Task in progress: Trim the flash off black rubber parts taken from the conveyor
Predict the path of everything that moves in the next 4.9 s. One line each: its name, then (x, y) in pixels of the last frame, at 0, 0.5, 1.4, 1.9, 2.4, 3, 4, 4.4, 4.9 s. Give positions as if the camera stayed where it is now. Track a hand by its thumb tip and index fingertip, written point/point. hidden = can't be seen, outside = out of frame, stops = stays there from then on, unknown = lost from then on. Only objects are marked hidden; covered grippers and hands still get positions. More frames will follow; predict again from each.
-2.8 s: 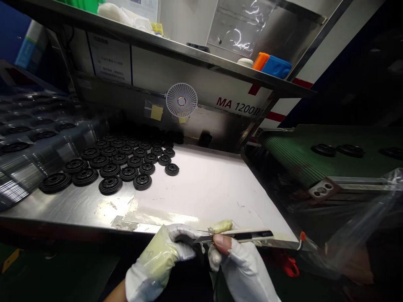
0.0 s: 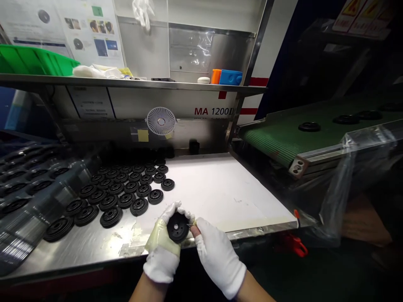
utility knife: (192, 226) (184, 238) (184, 234) (185, 235) (188, 232) (190, 232) (188, 237) (192, 232) (194, 232)
right hand: (195, 226)/(194, 233) (189, 237)/(189, 249) (188, 235)/(188, 246) (186, 238)/(186, 249) (192, 236)/(191, 243) (193, 236)/(192, 243) (192, 241)/(191, 250) (196, 236)/(195, 245) (197, 237)/(195, 245)

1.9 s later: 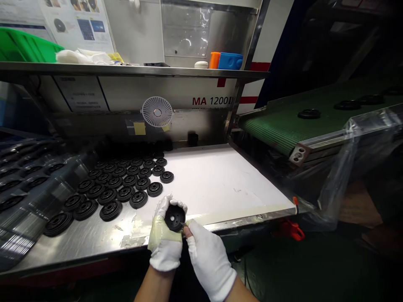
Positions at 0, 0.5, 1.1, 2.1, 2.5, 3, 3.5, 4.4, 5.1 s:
utility knife: (185, 225) (189, 222) (190, 222) (188, 227) (192, 222) (194, 222) (198, 224) hidden (301, 106)
black rubber disc: (174, 218) (176, 219) (178, 216) (180, 217) (182, 216) (181, 218) (178, 214) (184, 182) (174, 171)
black rubber disc: (309, 114) (309, 114) (309, 114) (309, 114) (309, 114) (309, 114) (309, 114) (309, 114) (289, 123)
left hand: (170, 199)/(169, 197) (173, 201)/(176, 193) (176, 198)/(176, 193) (176, 198)/(177, 195) (179, 200)/(182, 192) (179, 201)/(181, 193) (175, 196)/(174, 192) (189, 170)/(191, 162) unknown
right hand: (187, 228)/(187, 238) (192, 225)/(192, 232) (193, 226)/(192, 232) (192, 230)/(191, 238) (196, 226)/(196, 234) (197, 227)/(196, 234) (200, 226)/(198, 241) unknown

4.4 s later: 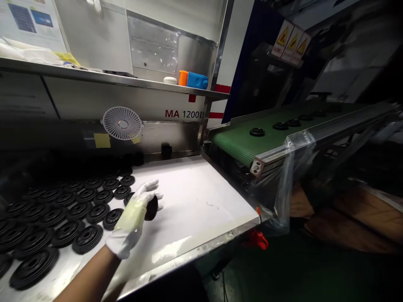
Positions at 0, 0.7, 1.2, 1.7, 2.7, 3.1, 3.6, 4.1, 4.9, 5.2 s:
utility knife: hidden (253, 125) (241, 134) (172, 221) (153, 266) (156, 257) hidden hidden (154, 260) (152, 261)
black rubber disc: (150, 207) (141, 192) (137, 185) stops
black rubber disc: (257, 132) (244, 139) (236, 145) (153, 258) (128, 277) (128, 271) (123, 273) (117, 275) (131, 266) (131, 265)

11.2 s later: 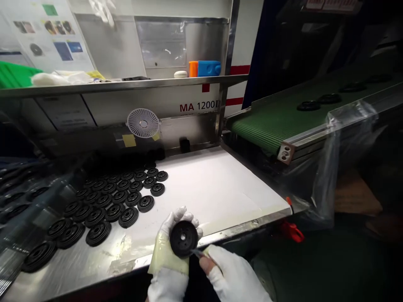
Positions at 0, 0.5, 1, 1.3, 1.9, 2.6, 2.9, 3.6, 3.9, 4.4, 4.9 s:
utility knife: (200, 254) (203, 261) (206, 269) (209, 275) (207, 275) (208, 273) (208, 272) (207, 271) (203, 266) (203, 256) (210, 259)
black rubber disc: (184, 238) (184, 246) (187, 252) (174, 249) (175, 261) (175, 264) (175, 265) (176, 266) (176, 267) (176, 262) (182, 260)
left hand: (178, 214)/(181, 211) (169, 220)/(177, 217) (168, 232)/(169, 221) (150, 236)/(152, 229) (150, 248)/(154, 237) (150, 250)/(153, 237) (151, 252)/(156, 238) (154, 252)/(157, 240) (154, 251)/(157, 241) (150, 247)/(159, 233) (174, 265)/(170, 252)

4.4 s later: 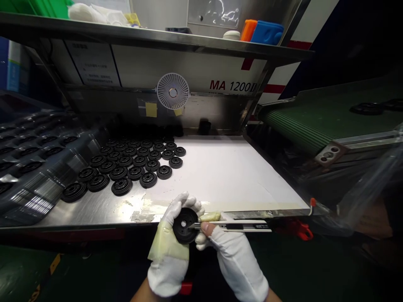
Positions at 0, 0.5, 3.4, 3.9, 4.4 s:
utility knife: (232, 226) (241, 229) (341, 84) (209, 180) (200, 205)
black rubber disc: (186, 226) (191, 225) (188, 147) stops
black rubber disc: (366, 109) (366, 109) (325, 101) (200, 200) (183, 204)
left hand: (179, 206)/(186, 197) (197, 226)/(195, 215) (211, 137)/(217, 145) unknown
right hand: (204, 220)/(202, 225) (212, 219)/(208, 223) (332, 96)/(329, 100) (210, 190)/(207, 185) (203, 207)/(203, 216)

